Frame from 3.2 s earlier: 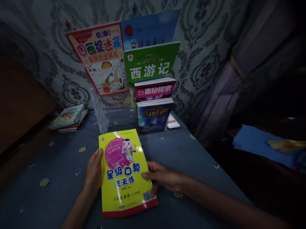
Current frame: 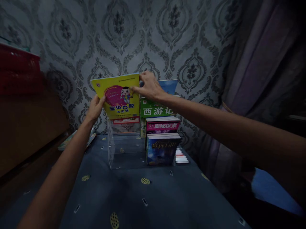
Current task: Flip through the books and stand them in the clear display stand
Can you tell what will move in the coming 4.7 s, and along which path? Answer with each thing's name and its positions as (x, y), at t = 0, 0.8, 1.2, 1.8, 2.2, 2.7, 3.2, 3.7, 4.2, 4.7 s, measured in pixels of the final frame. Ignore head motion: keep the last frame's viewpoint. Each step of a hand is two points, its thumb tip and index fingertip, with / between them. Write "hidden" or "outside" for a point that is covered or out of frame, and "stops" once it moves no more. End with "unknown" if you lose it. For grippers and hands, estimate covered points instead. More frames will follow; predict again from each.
left hand: (106, 95)/(105, 95) (115, 102)/(114, 99) (115, 102)/(115, 101) (114, 102)/(114, 101) (115, 103)/(114, 101) (115, 104)/(113, 101) (109, 104)/(107, 103) (87, 148)/(82, 142) (85, 147)/(81, 140) (79, 146)/(78, 147)
right hand: (130, 87)/(134, 85) (137, 86)/(137, 87) (137, 83)/(135, 84) (137, 79)/(138, 83) (139, 80)/(136, 81) (137, 78)/(141, 85) (141, 71)/(142, 79) (146, 187)/(142, 194) (145, 196)/(142, 202) (145, 196)/(143, 203)

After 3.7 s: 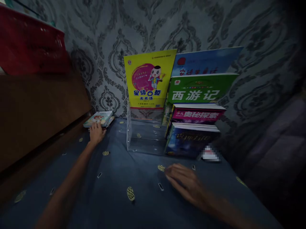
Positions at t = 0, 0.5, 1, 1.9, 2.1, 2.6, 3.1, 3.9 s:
teal illustrated Journey to the West book: (98, 119) (100, 119) (101, 119) (101, 121) (100, 124) (105, 144) (111, 162) (152, 228)
left hand: (107, 129)/(103, 123) (105, 128)/(101, 121) (100, 126)/(100, 127) (96, 129)/(99, 125) (97, 133)/(99, 129) (104, 152)/(106, 150) (106, 150)/(104, 148) (125, 177)/(128, 169)
right hand: (168, 176)/(162, 181) (164, 183)/(159, 187) (164, 183)/(160, 188) (164, 182)/(161, 188) (164, 182)/(161, 188) (164, 184)/(160, 188) (164, 185)/(159, 188) (166, 187)/(162, 190)

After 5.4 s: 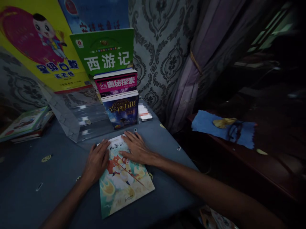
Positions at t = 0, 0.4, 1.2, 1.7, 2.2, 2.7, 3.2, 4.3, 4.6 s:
teal illustrated Journey to the West book: (122, 172) (122, 173) (123, 172) (123, 167) (123, 166) (122, 167) (121, 167) (114, 165) (107, 162)
left hand: (107, 151)/(111, 143) (108, 151)/(110, 143) (107, 150)/(110, 143) (106, 150)/(110, 144) (104, 149)/(109, 143) (105, 149)/(110, 143) (113, 152)/(114, 143) (136, 203)/(136, 198) (121, 177)/(115, 181)
right hand: (119, 153)/(121, 137) (120, 151)/(121, 136) (122, 149)/(123, 136) (123, 148)/(123, 136) (125, 148)/(124, 135) (130, 142)/(124, 135) (132, 140)/(124, 135) (132, 135)/(128, 133) (129, 140)/(126, 141)

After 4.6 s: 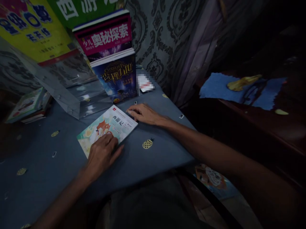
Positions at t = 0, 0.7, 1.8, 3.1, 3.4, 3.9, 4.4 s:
teal illustrated Journey to the West book: (107, 132) (108, 132) (106, 131) (114, 137) (113, 137) (111, 136) (109, 132)
left hand: (122, 144)/(117, 147) (131, 128)/(126, 125) (129, 131)/(133, 123) (110, 121)/(112, 114) (110, 121)/(112, 114) (110, 120)/(112, 113) (108, 115)/(110, 110)
right hand: (128, 111)/(126, 114) (129, 110)/(131, 116) (139, 131)/(135, 130) (120, 116)/(115, 111) (126, 127)/(119, 122) (136, 151)/(128, 140) (130, 146)/(124, 135)

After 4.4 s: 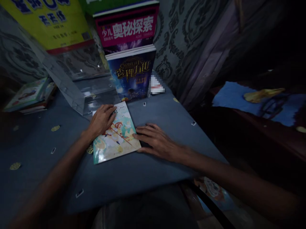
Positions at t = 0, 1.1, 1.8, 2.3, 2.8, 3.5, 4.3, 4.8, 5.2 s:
teal illustrated Journey to the West book: (115, 132) (115, 129) (114, 130) (113, 128) (112, 130) (111, 132) (119, 126) (124, 129) (125, 130)
left hand: (115, 113)/(117, 108) (136, 150)/(138, 137) (135, 149)/(137, 140) (120, 162)/(126, 150) (95, 160)/(103, 154) (91, 137)/(88, 129) (94, 133)/(87, 117) (102, 137)/(97, 132) (125, 126)/(126, 114)
right hand: (137, 150)/(131, 137) (148, 140)/(134, 131) (146, 147)/(133, 141) (144, 154)/(134, 154) (142, 154)/(134, 153) (134, 162)/(128, 143) (141, 139)/(136, 136) (139, 132)/(142, 129) (128, 121)/(123, 114)

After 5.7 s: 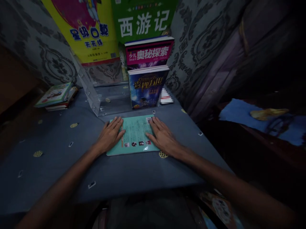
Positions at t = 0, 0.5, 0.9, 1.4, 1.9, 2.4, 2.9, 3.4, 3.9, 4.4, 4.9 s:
teal illustrated Journey to the West book: (134, 134) (129, 142) (131, 147) (129, 148) (130, 145) (129, 144) (129, 146) (131, 141) (133, 139) (136, 144) (133, 143)
left hand: (124, 131)/(124, 120) (120, 136)/(116, 134) (119, 131)/(120, 129) (122, 128)/(124, 121) (120, 130)/(120, 122) (128, 128)/(128, 121) (141, 130)/(142, 121) (145, 169)/(160, 155) (158, 158)/(166, 143) (148, 138)/(153, 132) (131, 122)/(135, 118)
right hand: (145, 134)/(147, 120) (146, 133)/(140, 125) (132, 128)/(121, 124) (139, 135)/(137, 123) (143, 133)/(141, 122) (139, 126)/(133, 117) (142, 121)/(138, 107) (139, 124)/(136, 111) (139, 124)/(133, 115) (142, 123)/(135, 116) (137, 144)/(135, 129)

